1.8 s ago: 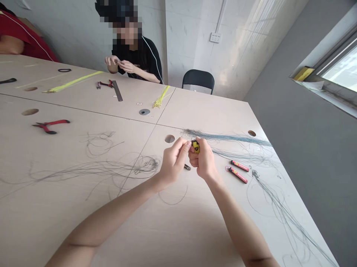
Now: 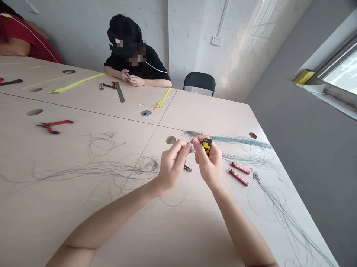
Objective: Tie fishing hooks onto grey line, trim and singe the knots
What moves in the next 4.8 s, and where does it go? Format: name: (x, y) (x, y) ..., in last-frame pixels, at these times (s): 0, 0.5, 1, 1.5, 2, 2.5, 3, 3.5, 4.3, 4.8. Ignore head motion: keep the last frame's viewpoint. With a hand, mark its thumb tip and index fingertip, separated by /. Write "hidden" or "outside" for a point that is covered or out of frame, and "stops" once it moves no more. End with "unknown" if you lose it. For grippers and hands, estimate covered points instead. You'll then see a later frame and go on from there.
yellow lighter: (206, 148) (211, 145) (209, 146) (207, 147) (213, 139) (221, 139) (218, 140) (203, 147) (199, 149) (198, 149)
right hand: (195, 139)/(193, 146) (198, 137)/(195, 144) (199, 136)/(196, 147) (195, 138)/(195, 149) (213, 126)/(208, 129) (220, 129)/(222, 144) (216, 134)/(219, 144) (202, 134)/(204, 152) (197, 141)/(201, 157) (196, 141)/(200, 156)

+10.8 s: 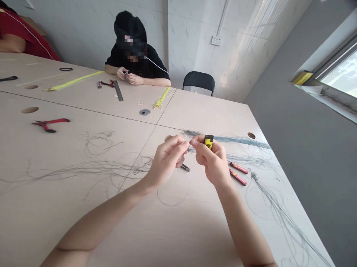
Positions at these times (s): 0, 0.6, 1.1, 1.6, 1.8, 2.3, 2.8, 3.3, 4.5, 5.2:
yellow lighter: (209, 143) (213, 143) (217, 179) stops
red lighter: (239, 178) (239, 178) (239, 178) (233, 167) (231, 163) (189, 141) (190, 141) (189, 146) stops
grey line with hook: (189, 143) (190, 142) (187, 142) (190, 142) (192, 146) (182, 137) (181, 137) (187, 141) stops
left hand: (186, 143)/(180, 156) (186, 143)/(181, 155) (186, 143)/(178, 156) (188, 144)/(182, 157) (189, 146)/(183, 159) (179, 137)/(175, 150) (178, 137)/(173, 150) (186, 142)/(181, 154) stops
right hand: (192, 140)/(193, 148) (200, 135)/(200, 142) (210, 177)/(207, 172) (237, 172)/(233, 171) (223, 163)/(222, 167) (199, 127)/(194, 147) (208, 120)/(197, 145) (191, 134)/(195, 154) (189, 137)/(192, 153) (189, 137)/(192, 153)

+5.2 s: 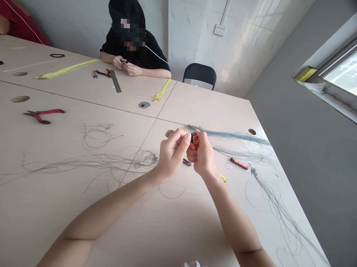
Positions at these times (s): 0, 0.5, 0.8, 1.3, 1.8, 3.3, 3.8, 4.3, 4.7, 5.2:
red lighter: (195, 140) (195, 140) (195, 140) (195, 139) (195, 139) (195, 140) (194, 140) (210, 145) (237, 176) (252, 189)
grey line with hook: (190, 135) (190, 135) (190, 135) (190, 135) (190, 135) (190, 135) (190, 136) (189, 134) (202, 148) (207, 160)
left hand: (191, 135)/(185, 147) (191, 135)/(185, 147) (191, 135)/(185, 147) (191, 135)/(185, 147) (190, 136)/(185, 148) (189, 136)/(185, 149) (190, 135)/(184, 148) (187, 134)/(181, 146) (204, 148)/(194, 154) (206, 158)/(193, 162)
right hand: (193, 131)/(196, 148) (193, 131)/(196, 148) (193, 131)/(196, 148) (193, 131)/(196, 148) (192, 131)/(197, 148) (192, 131)/(196, 148) (192, 131)/(196, 149) (212, 141)/(205, 149) (233, 173)/(231, 172) (215, 164)/(210, 163)

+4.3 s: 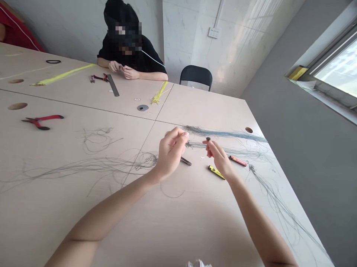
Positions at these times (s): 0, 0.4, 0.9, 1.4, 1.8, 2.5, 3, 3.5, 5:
red lighter: (209, 144) (237, 173) (238, 176) stops
grey line with hook: (189, 134) (202, 147) (207, 158) (206, 157) (207, 157) (197, 153) (198, 152) (200, 150) (235, 154)
left hand: (187, 133)/(182, 146) (203, 146)/(194, 153) (206, 157)/(193, 161) (206, 158)/(195, 162) (207, 154)/(205, 154) (199, 147)/(197, 152) (199, 148)/(197, 152) (196, 147)/(194, 150) (185, 141)/(182, 145)
right hand: (211, 140)/(204, 148) (232, 170)/(230, 169) (215, 161)/(210, 160) (212, 158)/(208, 160) (211, 160)/(210, 161) (208, 163)/(201, 160) (208, 159)/(200, 162) (222, 155)/(215, 154) (283, 154)/(283, 153)

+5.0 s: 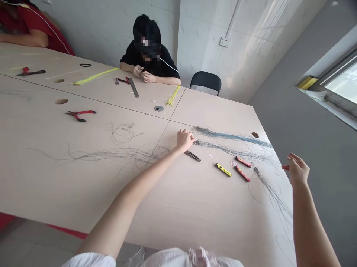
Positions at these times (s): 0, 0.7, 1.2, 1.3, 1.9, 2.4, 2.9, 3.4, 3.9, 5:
grey line with hook: hidden hidden hidden (155, 160) (156, 159) (154, 155) (155, 153) (153, 154) (159, 151) (177, 151)
left hand: (195, 139)/(193, 142) (153, 158)/(152, 161) (154, 160)/(153, 162) (154, 160)/(153, 162) (155, 159)/(153, 162) (153, 158)/(150, 160) (150, 154)/(152, 154) (148, 155)/(150, 153) (158, 151)/(154, 156) unknown
right hand: (285, 157)/(286, 155) (222, 180)/(218, 177) (221, 179)/(217, 177) (221, 179)/(217, 177) (221, 179)/(217, 177) (193, 177)/(187, 176) (162, 156)/(159, 158) (159, 160)/(152, 156) (162, 151)/(158, 158) (179, 150)/(178, 154)

